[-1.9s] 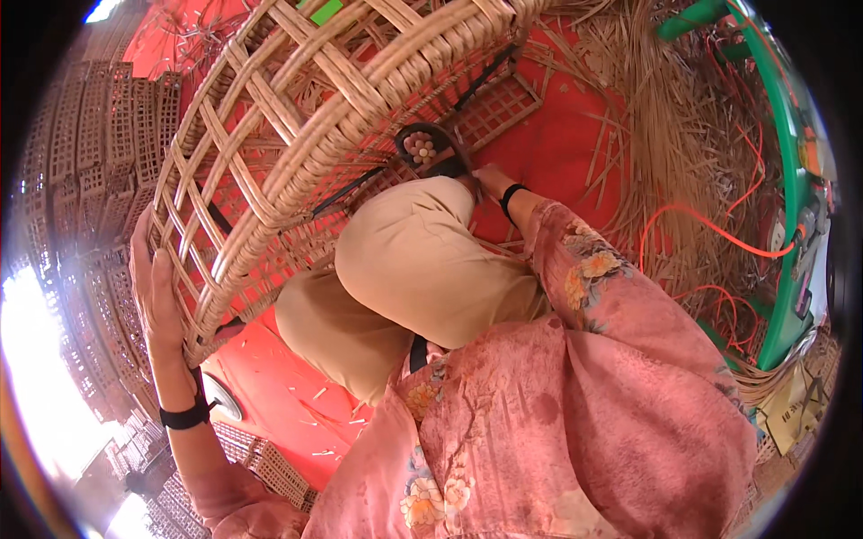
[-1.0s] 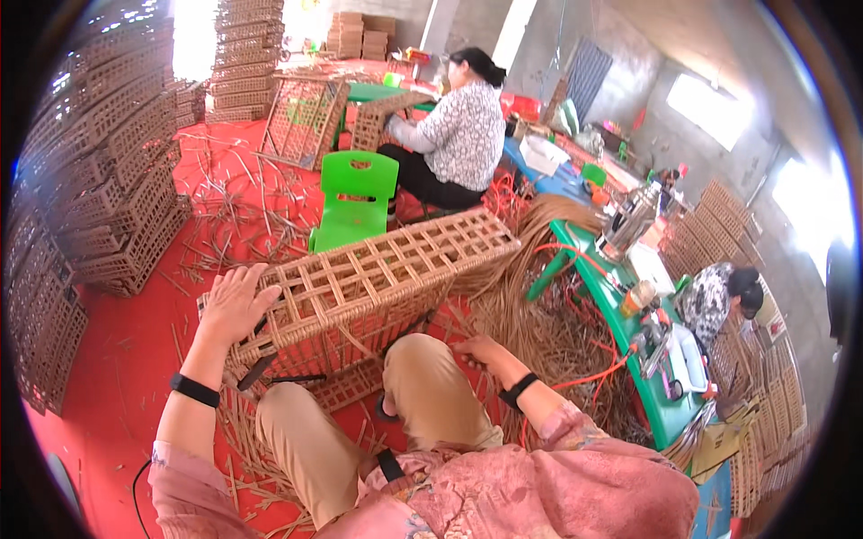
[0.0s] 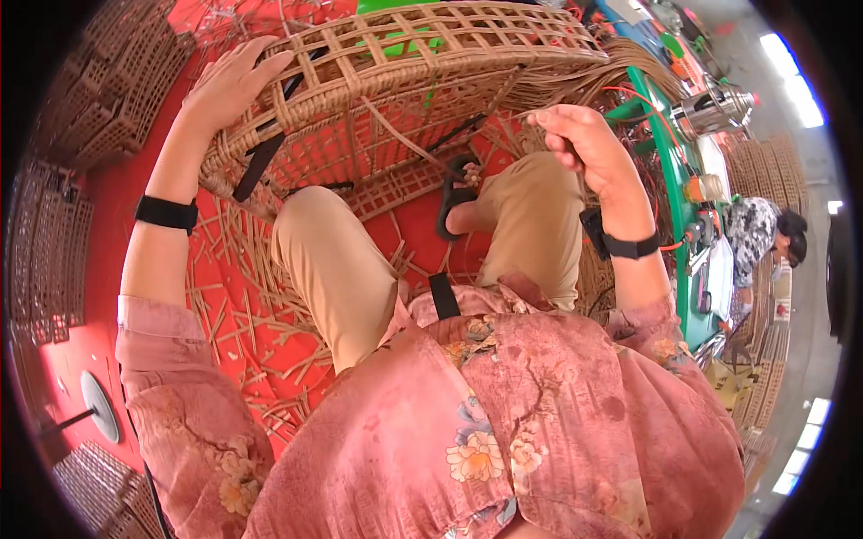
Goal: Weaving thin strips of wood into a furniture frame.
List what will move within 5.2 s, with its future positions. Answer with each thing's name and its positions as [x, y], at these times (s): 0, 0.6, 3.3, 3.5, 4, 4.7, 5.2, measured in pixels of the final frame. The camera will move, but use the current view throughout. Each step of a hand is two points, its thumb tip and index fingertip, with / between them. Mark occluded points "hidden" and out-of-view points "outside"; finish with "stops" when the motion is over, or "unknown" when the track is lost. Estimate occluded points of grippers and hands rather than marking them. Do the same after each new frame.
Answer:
woven lattice furniture frame: [391, 94] [420, 112] [405, 90] stops
long thin weaving strip: [431, 155] [503, 178] [655, 264] [591, 146] [590, 197] [554, 191] [543, 236]
left hand: [275, 62]/[266, 40] [267, 98]/[252, 70] [579, 130]/[584, 59] [628, 116]/[623, 138] [408, 172]/[400, 137] [298, 191]/[308, 185] [493, 227]/[492, 220]
right hand: [536, 113]/[532, 124] [556, 204]/[545, 214] [790, 161]/[774, 141] [657, 97]/[651, 90] [676, 220]/[660, 233] [705, 240]/[698, 249] [637, 199]/[637, 179]

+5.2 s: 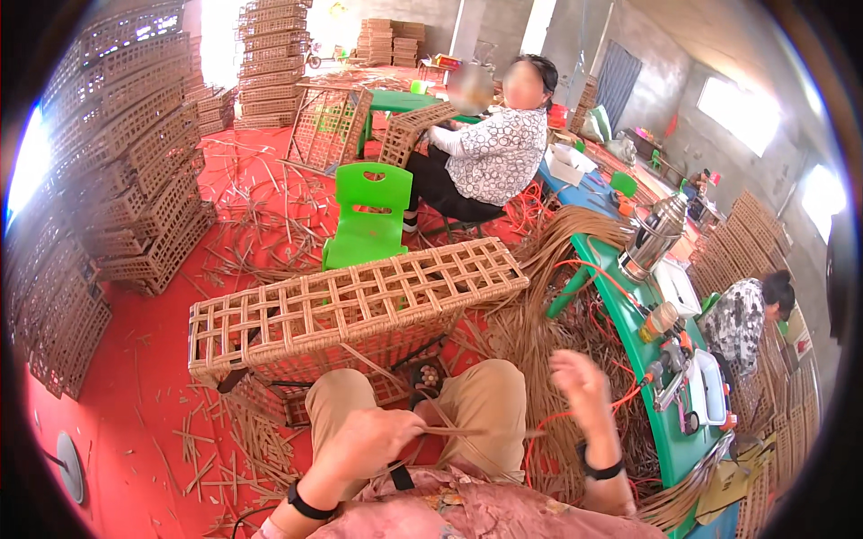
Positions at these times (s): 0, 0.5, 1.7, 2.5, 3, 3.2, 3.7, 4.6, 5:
woven lattice furniture frame: [360, 317] [360, 317] [360, 317] [371, 309] [372, 303] [374, 306] [368, 307] [395, 369] [387, 403]
long thin weaving strip: [458, 431] [434, 428] [440, 412] [424, 446] [391, 392] [392, 387] [387, 388] hidden hidden
left hand: [414, 427]/[415, 422] [421, 446]/[426, 435] [431, 460]/[427, 455] [244, 293]/[233, 278] [259, 284]/[242, 263] [258, 285]/[242, 265] [260, 288]/[244, 265] [274, 380]/[247, 350] [284, 422]/[249, 389]
right hand: [565, 377]/[567, 358] [447, 449]/[446, 435] [440, 464]/[429, 445] [453, 457]/[445, 457] [456, 450]/[459, 447] [447, 456]/[450, 454] [481, 377]/[486, 379] [524, 349]/[519, 351] unknown

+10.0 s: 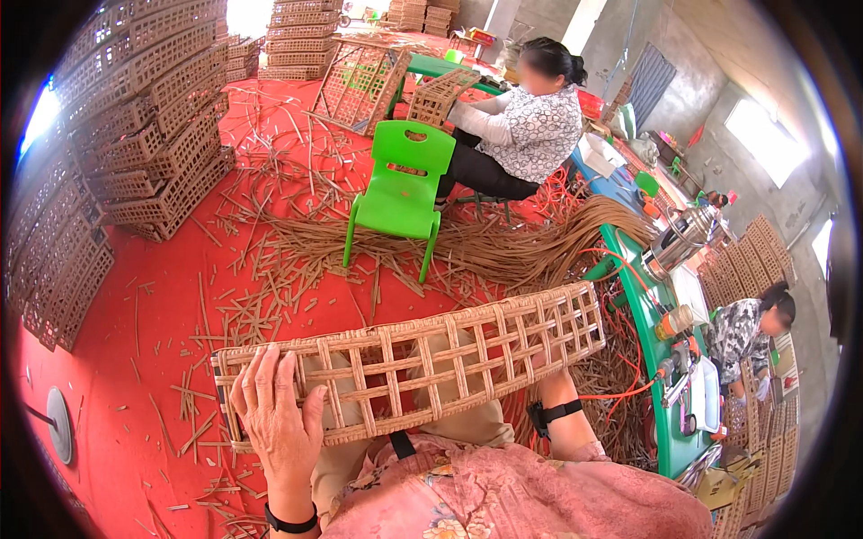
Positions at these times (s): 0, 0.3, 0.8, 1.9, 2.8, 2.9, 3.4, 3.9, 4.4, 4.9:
woven lattice furniture frame: hidden [418, 370] [419, 359] [417, 350] [421, 376] [445, 366] [456, 361] stops

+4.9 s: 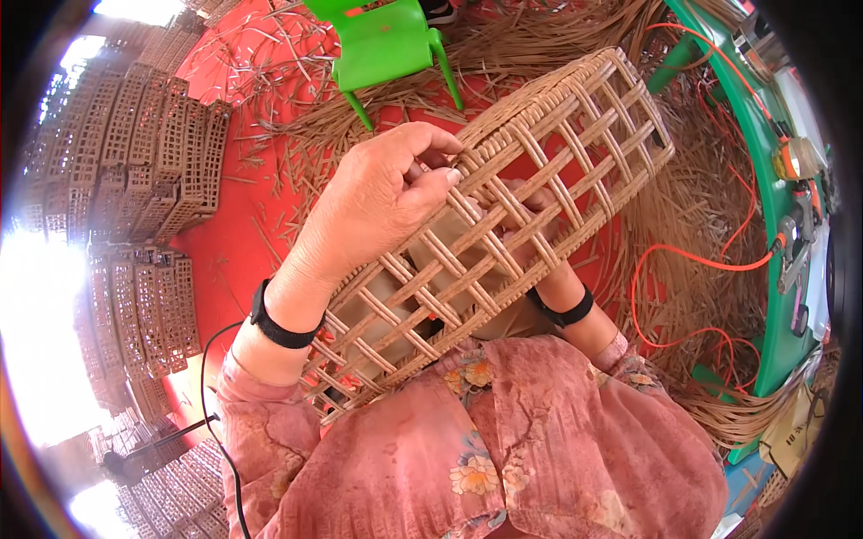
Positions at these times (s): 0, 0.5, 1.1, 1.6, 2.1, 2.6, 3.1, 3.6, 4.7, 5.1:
woven lattice furniture frame: [475, 236] [474, 236] [480, 227] [474, 213] [434, 247] [399, 302] [412, 294] [423, 265] [394, 307] [394, 310]
long thin weaving strip: hidden hidden hidden hidden [408, 138] [408, 68] [462, 113] [469, 98] [486, 120] [462, 139]
left hand: [450, 177]/[453, 149] [447, 183]/[450, 154] [452, 202]/[462, 177] [471, 162]/[465, 153] [350, 81]/[345, 82] [337, 39]/[361, 46] [458, 174]/[458, 144] [460, 167]/[453, 151] [451, 149]/[448, 141] [452, 154]/[448, 145]
right hand: [481, 210]/[475, 196] [496, 203]/[477, 201] [484, 194]/[466, 170] [544, 202]/[529, 176] [632, 124]/[650, 59] [446, 101]/[428, 69] [513, 102]/[495, 89] [516, 98]/[493, 81] [513, 116]/[512, 101] [475, 142]/[482, 124]

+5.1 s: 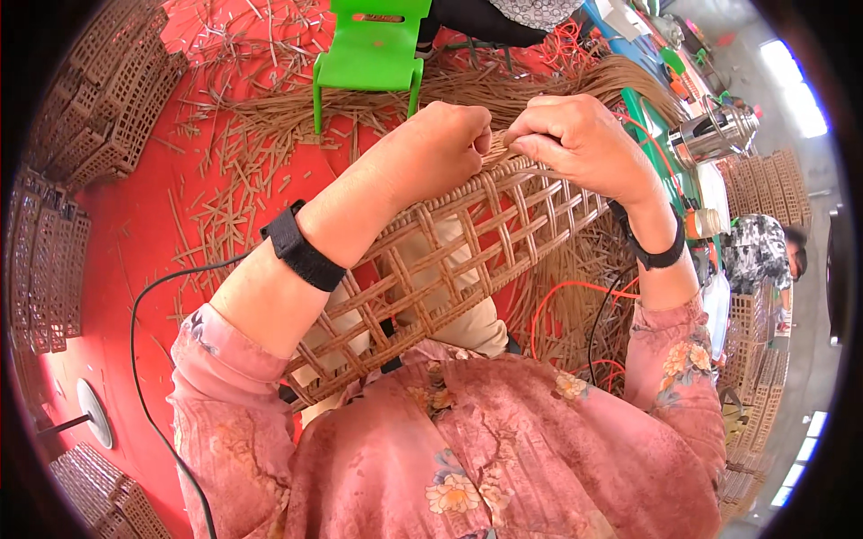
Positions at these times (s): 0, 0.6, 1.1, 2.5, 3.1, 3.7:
woven lattice furniture frame: [438, 256] [427, 269] [439, 261] [426, 279] [437, 263] [461, 241]
long thin weaving strip: [496, 143] [490, 136] [483, 160] [486, 147] [514, 135] [489, 130]
left hand: [477, 153]/[475, 145] [485, 148]/[485, 142] [480, 172]/[478, 155] [476, 171]/[489, 151] [470, 173]/[477, 153] [458, 172]/[472, 161]
right hand: [518, 146]/[518, 138] [503, 154]/[511, 151] [504, 168]/[507, 169] [495, 156]/[496, 149] [593, 183]/[577, 184] [485, 200]/[458, 168]

